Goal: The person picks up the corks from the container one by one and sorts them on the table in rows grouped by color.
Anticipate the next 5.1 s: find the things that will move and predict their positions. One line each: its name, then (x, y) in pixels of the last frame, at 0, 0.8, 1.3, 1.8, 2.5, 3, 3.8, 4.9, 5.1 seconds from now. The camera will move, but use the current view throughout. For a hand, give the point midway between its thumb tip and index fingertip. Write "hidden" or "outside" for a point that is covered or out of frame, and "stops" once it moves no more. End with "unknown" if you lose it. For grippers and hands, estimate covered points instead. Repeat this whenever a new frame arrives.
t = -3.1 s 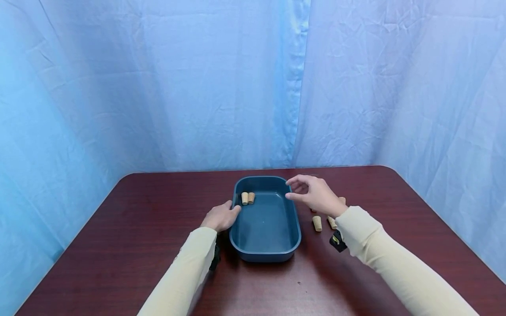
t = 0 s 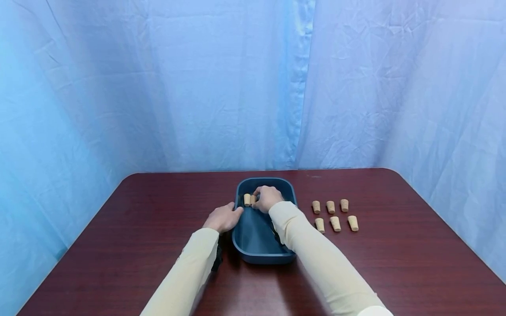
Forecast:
tan cork: (253, 200) (253, 199) (252, 194) (258, 189) (277, 186) (301, 185) (345, 190) (363, 205) (362, 205)
right hand: (257, 200) (256, 199) (256, 195) (262, 190) (281, 186) (305, 186) (347, 190) (368, 204) (368, 204)

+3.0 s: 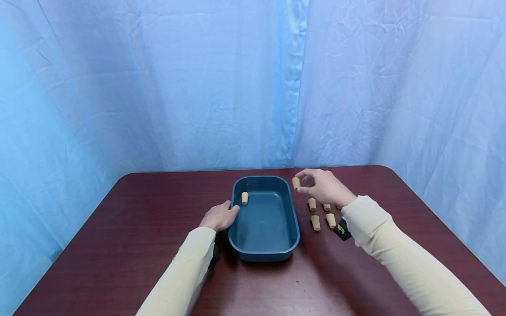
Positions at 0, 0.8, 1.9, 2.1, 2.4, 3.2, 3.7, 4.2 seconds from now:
tan cork: (296, 183) (340, 187) (357, 202) stops
right hand: (300, 184) (342, 187) (363, 201) (362, 201) (362, 201) (340, 184) (303, 184) (273, 184)

